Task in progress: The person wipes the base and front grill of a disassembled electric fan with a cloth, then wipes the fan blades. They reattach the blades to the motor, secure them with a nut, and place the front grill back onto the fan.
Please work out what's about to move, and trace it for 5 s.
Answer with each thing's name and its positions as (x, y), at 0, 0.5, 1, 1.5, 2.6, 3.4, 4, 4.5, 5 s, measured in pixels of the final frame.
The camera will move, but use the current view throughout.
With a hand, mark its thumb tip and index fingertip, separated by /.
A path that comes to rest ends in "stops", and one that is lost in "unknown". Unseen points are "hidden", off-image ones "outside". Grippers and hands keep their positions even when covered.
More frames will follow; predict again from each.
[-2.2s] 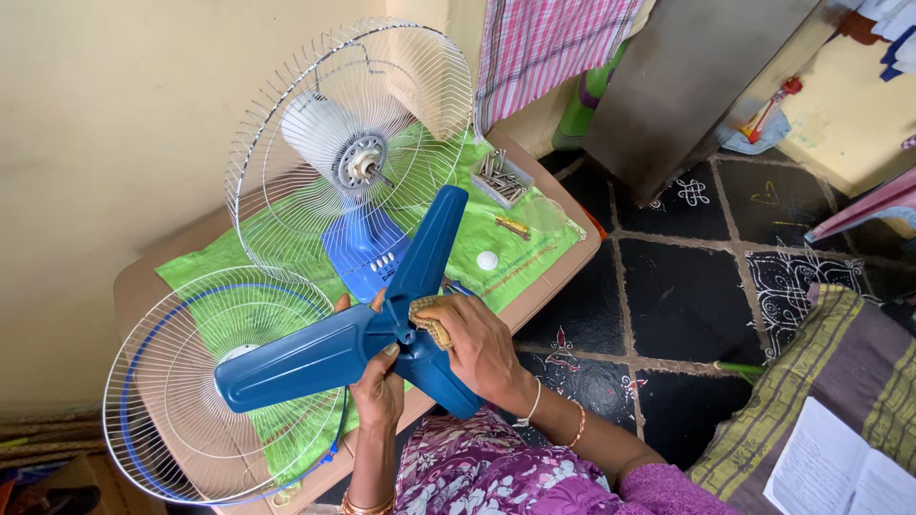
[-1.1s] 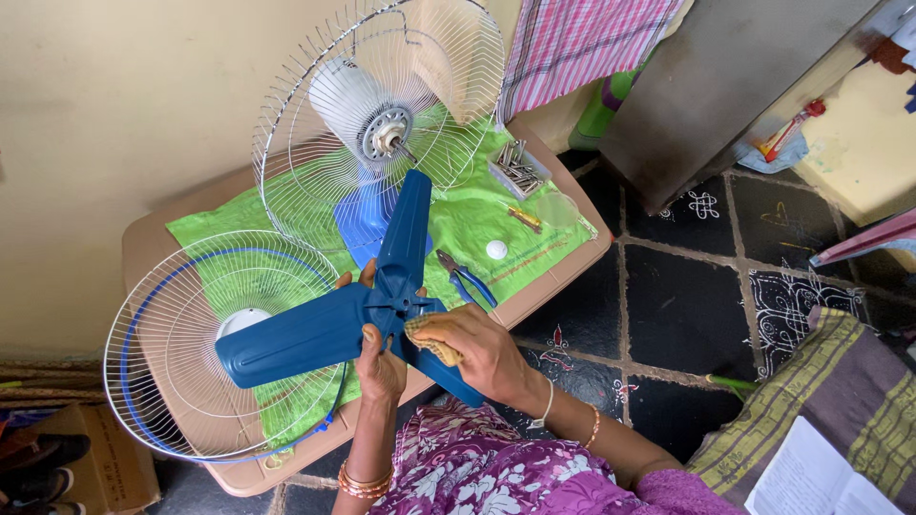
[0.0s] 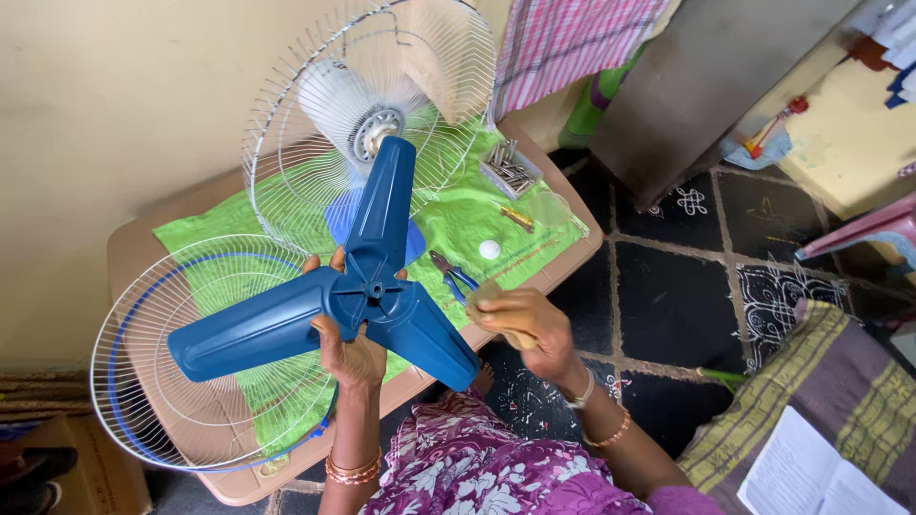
blue three-bladed fan propeller: (375, 293) (412, 302) (407, 334) (426, 344) (435, 346) (452, 357) (456, 356) (445, 349) (434, 345)
small tan checkered cloth: (495, 315) (463, 292) (368, 307) (420, 316) (374, 289) (356, 260) (400, 275) (440, 306) (428, 313)
left hand: (312, 322)/(315, 259) (328, 342)/(369, 264) (326, 334)/(397, 285) (334, 318)/(406, 275) (345, 327)/(417, 298) (353, 338)/(432, 301) (361, 327)/(421, 299) (355, 325)/(419, 290) (341, 322)/(415, 286)
right hand: (490, 332)/(479, 329) (460, 314)/(450, 301) (377, 339)/(354, 334) (431, 354)/(414, 349) (388, 333)/(361, 328) (375, 276)/(351, 269) (415, 307)/(396, 302) (453, 348)/(426, 346) (448, 343)/(425, 328)

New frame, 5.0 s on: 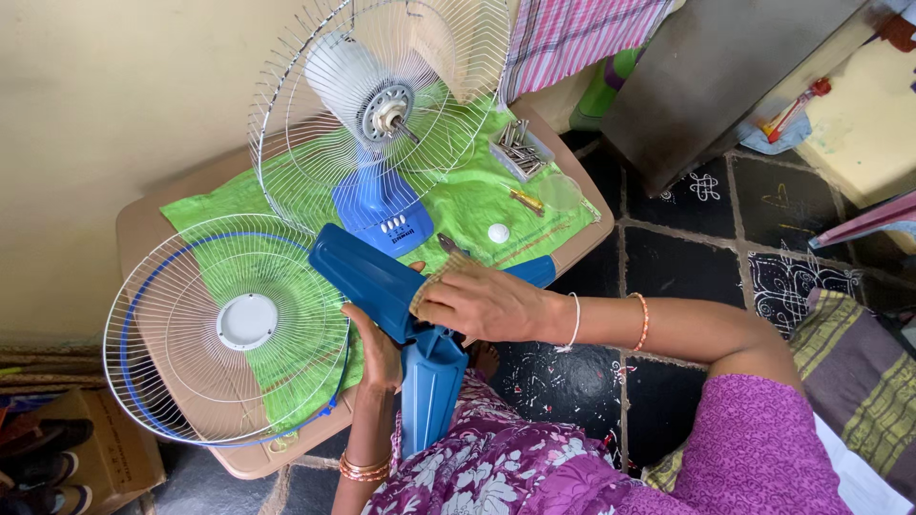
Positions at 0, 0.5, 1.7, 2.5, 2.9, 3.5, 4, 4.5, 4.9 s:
blue three-bladed fan propeller: (434, 326) (421, 329) (419, 329) (419, 326) (414, 327) (409, 325) (403, 328) (396, 327) (403, 324)
small tan checkered cloth: (428, 293) (426, 326) (423, 307) (426, 306) (427, 312) (440, 304) (416, 344) (442, 365) (428, 322)
left hand: (339, 302)/(414, 266) (332, 318)/(407, 265) (324, 322)/(401, 266) (325, 324)/(397, 270) (332, 320)/(391, 271) (329, 317)/(387, 270) (346, 314)/(386, 277) (307, 329)/(374, 276) (339, 337)/(388, 283)
right hand: (449, 323)/(425, 309) (431, 342)/(406, 333) (423, 330)/(406, 313) (429, 316)/(416, 304) (428, 326)/(417, 308) (433, 316)/(427, 300) (417, 356)/(407, 339) (431, 379)/(431, 367) (431, 329)/(416, 310)

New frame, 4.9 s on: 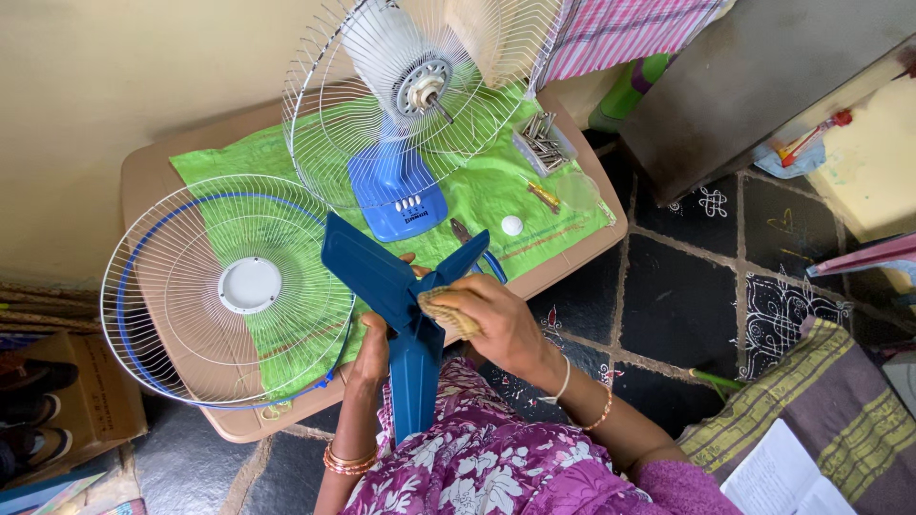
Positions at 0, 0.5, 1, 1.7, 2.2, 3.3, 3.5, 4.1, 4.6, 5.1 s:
blue three-bladed fan propeller: (421, 310) (410, 299) (441, 237) (488, 218) (530, 190) (585, 164) (575, 171) (569, 172) (559, 180) (558, 178)
small tan checkered cloth: (449, 312) (432, 310) (491, 224) (534, 217) (560, 164) (601, 173) (581, 203) (598, 184) (596, 222) (589, 233)
left hand: (358, 317)/(407, 266) (350, 308)/(396, 260) (415, 243)/(413, 175) (473, 207)/(439, 176) (531, 198)/(486, 159) (604, 185)/(545, 141) (566, 188)/(521, 148) (534, 194)/(515, 155) (526, 197)/(505, 162) (518, 198)/(508, 155)
right hand: (451, 320)/(439, 298) (419, 309)/(416, 293) (478, 218)/(476, 198) (545, 225)/(532, 200) (563, 178)/(552, 157) (604, 182)/(597, 163) (580, 214)/(574, 198) (591, 206)/(585, 179) (595, 231)/(582, 206) (584, 249)/(582, 238)

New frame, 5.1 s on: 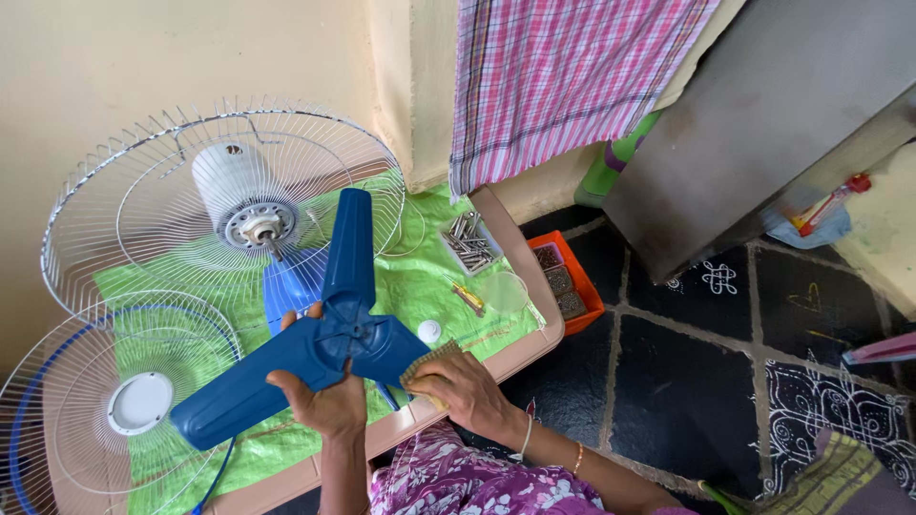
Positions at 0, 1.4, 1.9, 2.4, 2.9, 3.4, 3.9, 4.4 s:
blue three-bladed fan propeller: (351, 333) (411, 370) (326, 405) (134, 419) (31, 476) (210, 409) (269, 409) (317, 370)
small tan checkered cloth: (429, 372) (421, 340) (280, 376) (283, 437) (312, 394) (316, 396) (321, 399) (325, 401)
left hand: (271, 374)/(293, 313) (334, 348)/(403, 295) (228, 389)/(308, 340) outside/(42, 384) outside (61, 459)/(144, 389) (154, 441)/(222, 409) (228, 510)/(299, 480)
right hand: (426, 390)/(416, 380) (423, 358)/(414, 349) (257, 415)/(237, 406) (257, 484)/(231, 479) (299, 412)/(283, 387) (287, 371)/(223, 371) (292, 429)/(295, 357) (285, 413)/(336, 339)

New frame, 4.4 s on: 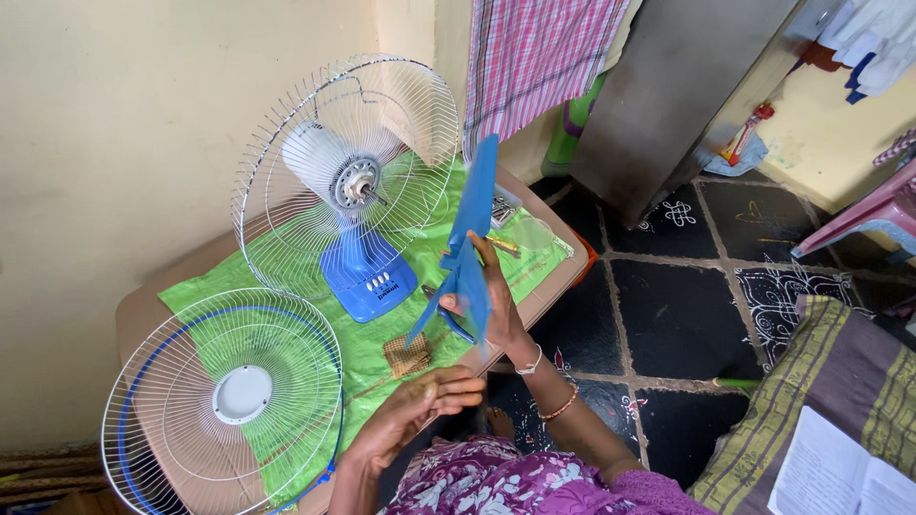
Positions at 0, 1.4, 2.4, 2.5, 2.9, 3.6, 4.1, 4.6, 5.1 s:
blue three-bladed fan propeller: (462, 266) (422, 238) (415, 230) (414, 231) (415, 235) (416, 234) (420, 236) (420, 233) (424, 226)
left hand: (433, 378)/(463, 363) (403, 246)/(403, 237) (389, 223)/(394, 222) (391, 225)/(396, 222) (387, 221)/(401, 223) (390, 227)/(401, 226) (397, 229)/(405, 229) stops
right hand: (445, 306)/(471, 240) (411, 260)/(420, 212) (407, 249)/(417, 221) (407, 250)/(416, 222) (418, 251)/(421, 213) (418, 248)/(416, 225) (413, 252)/(412, 227) (412, 247)/(407, 219) (428, 238)/(420, 210)

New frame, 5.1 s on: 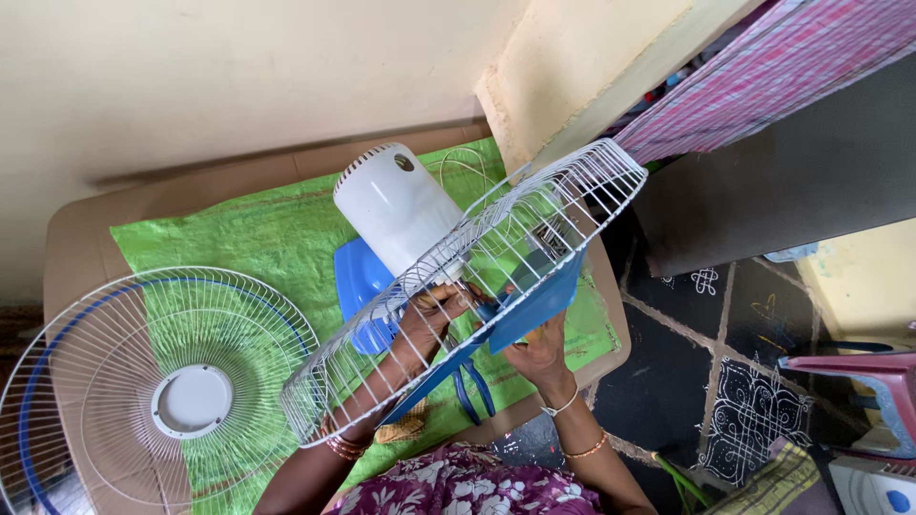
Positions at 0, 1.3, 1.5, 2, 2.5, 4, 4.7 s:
blue three-bladed fan propeller: (497, 316) (491, 317) (491, 315) (493, 307) (485, 303) (474, 293) (468, 294)
left hand: (469, 300)/(476, 295) (322, 382)/(301, 351) (333, 385)/(296, 354) (326, 379)/(296, 352) (339, 386)/(299, 353) (301, 470)/(247, 369) (372, 188)/(374, 144)
right hand: (493, 328)/(505, 305) (456, 349)/(493, 318) (460, 352)/(491, 319) (461, 342)/(486, 316) (454, 336)/(467, 320) (466, 327)/(501, 286) (468, 311)/(475, 310)

